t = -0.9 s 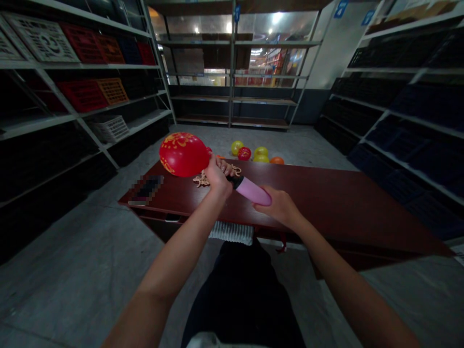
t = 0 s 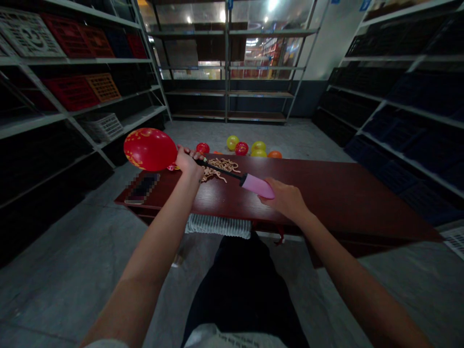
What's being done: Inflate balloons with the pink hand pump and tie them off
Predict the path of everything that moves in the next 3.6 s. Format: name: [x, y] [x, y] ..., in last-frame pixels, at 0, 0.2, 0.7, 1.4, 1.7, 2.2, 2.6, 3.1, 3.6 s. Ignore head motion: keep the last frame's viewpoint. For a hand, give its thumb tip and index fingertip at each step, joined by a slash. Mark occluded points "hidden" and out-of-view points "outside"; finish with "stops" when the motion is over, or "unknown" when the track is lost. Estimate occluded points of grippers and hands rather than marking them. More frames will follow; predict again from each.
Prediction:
red balloon with gold print: [151, 150] [166, 149] [177, 156] [165, 139] [180, 146] [156, 150] [152, 134] [177, 141] [161, 157]
pink hand pump: [252, 184] [249, 179] [247, 186] [247, 180] [245, 180] [250, 191] [248, 176] [246, 177] [251, 193]
left hand: [181, 143]/[187, 153] [194, 141]/[204, 156] [205, 156]/[206, 164] [198, 139]/[203, 153] [212, 147]/[216, 159] [191, 152]/[189, 160] [186, 126]/[193, 147] [209, 141]/[213, 156] [192, 151]/[194, 161]
right hand: [260, 195]/[264, 183] [258, 192]/[261, 180] [257, 196]/[261, 186] [254, 193]/[259, 184] [251, 192]/[256, 183] [259, 201]/[262, 189] [255, 188]/[261, 176] [253, 190]/[259, 178] [260, 203]/[264, 195]

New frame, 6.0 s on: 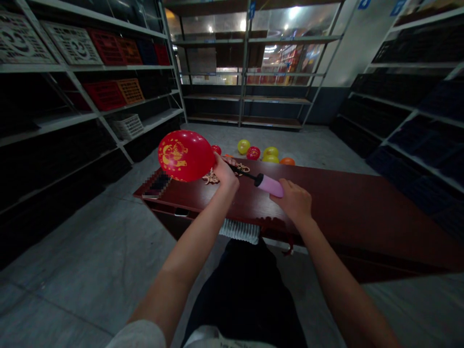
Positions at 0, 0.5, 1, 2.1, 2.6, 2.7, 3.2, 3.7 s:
red balloon with gold print: [186, 156] [169, 150] [152, 144] [180, 148] [184, 142] [198, 137] [198, 154] [170, 138]
pink hand pump: [266, 184] [250, 188] [242, 189] [245, 188] [252, 185] stops
right hand: [272, 193]/[278, 184] [257, 198]/[261, 188] [251, 199]/[254, 189] [251, 197]/[256, 191] [256, 195]/[262, 188] [257, 195]/[263, 188] [254, 195]/[260, 190] [256, 195]/[260, 189]

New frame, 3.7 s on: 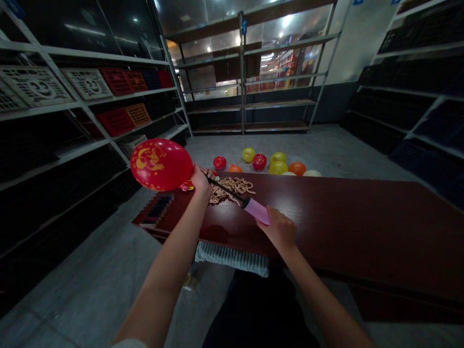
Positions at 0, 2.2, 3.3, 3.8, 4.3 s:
red balloon with gold print: [162, 165] [171, 160] hidden [166, 167] [195, 171]
left hand: [199, 162]/[201, 171] [203, 175]/[201, 179] unknown

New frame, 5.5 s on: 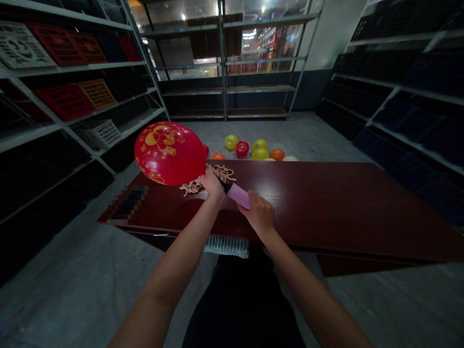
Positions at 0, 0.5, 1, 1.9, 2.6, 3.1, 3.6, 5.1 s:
red balloon with gold print: [170, 154] [144, 155] [115, 156] [107, 175] [153, 147] [132, 162] [101, 183] [141, 189]
pink hand pump: [236, 193] [224, 200] [230, 196] [223, 203] [234, 194] [229, 199] [239, 199] [237, 200]
right hand: [242, 203]/[248, 193] [234, 209]/[239, 199] [238, 205]/[242, 195] [233, 210]/[234, 200] [240, 203]/[240, 192] [238, 207]/[238, 198] [249, 206]/[251, 194] [246, 211]/[253, 196]

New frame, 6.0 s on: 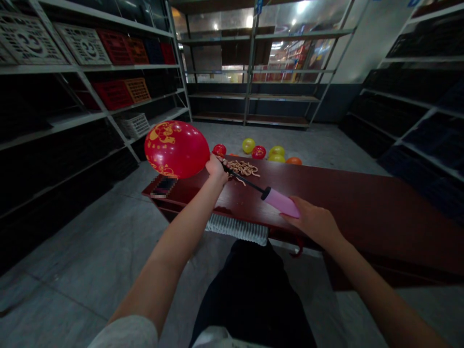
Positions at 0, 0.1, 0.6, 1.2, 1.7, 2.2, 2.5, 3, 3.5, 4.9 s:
red balloon with gold print: [178, 149] [174, 153] [188, 155] [168, 145] [187, 139] [174, 149] [167, 139] [201, 139] [180, 150] [179, 156]
pink hand pump: [277, 200] [278, 200] [263, 185] [278, 196] [261, 189] [266, 190] [274, 195] [269, 183] [276, 194] [279, 198]
left hand: [215, 152]/[216, 159] [215, 152]/[216, 159] [232, 153]/[235, 163] [214, 151]/[214, 157] [232, 152]/[234, 163] [217, 154]/[218, 159] [213, 151]/[214, 158] [242, 156]/[242, 164] [224, 153]/[224, 159] [220, 154]/[220, 157]
right hand: [284, 213]/[290, 201] [283, 211]/[289, 200] [267, 197]/[276, 188] [286, 207]/[292, 195] [263, 203]/[270, 194] [275, 202]/[281, 189] [280, 207]/[284, 195] [273, 197]/[280, 189] [284, 204]/[291, 193] [288, 208]/[291, 197]

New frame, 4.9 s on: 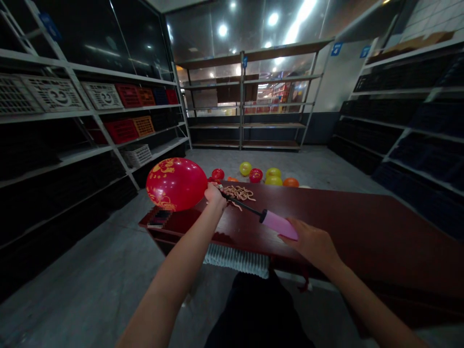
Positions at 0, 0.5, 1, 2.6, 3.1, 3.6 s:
red balloon with gold print: [177, 185] [193, 178] hidden [188, 183] [200, 174] [174, 184]
pink hand pump: [274, 222] [265, 212] [271, 219] [282, 228] [264, 213] [274, 225]
left hand: [215, 181]/[215, 184] [236, 182]/[239, 191] unknown
right hand: [284, 232]/[286, 221] [270, 224]/[276, 214] [280, 230]/[284, 217] [292, 237]/[291, 227] [270, 224]/[275, 214] [283, 235]/[285, 222]

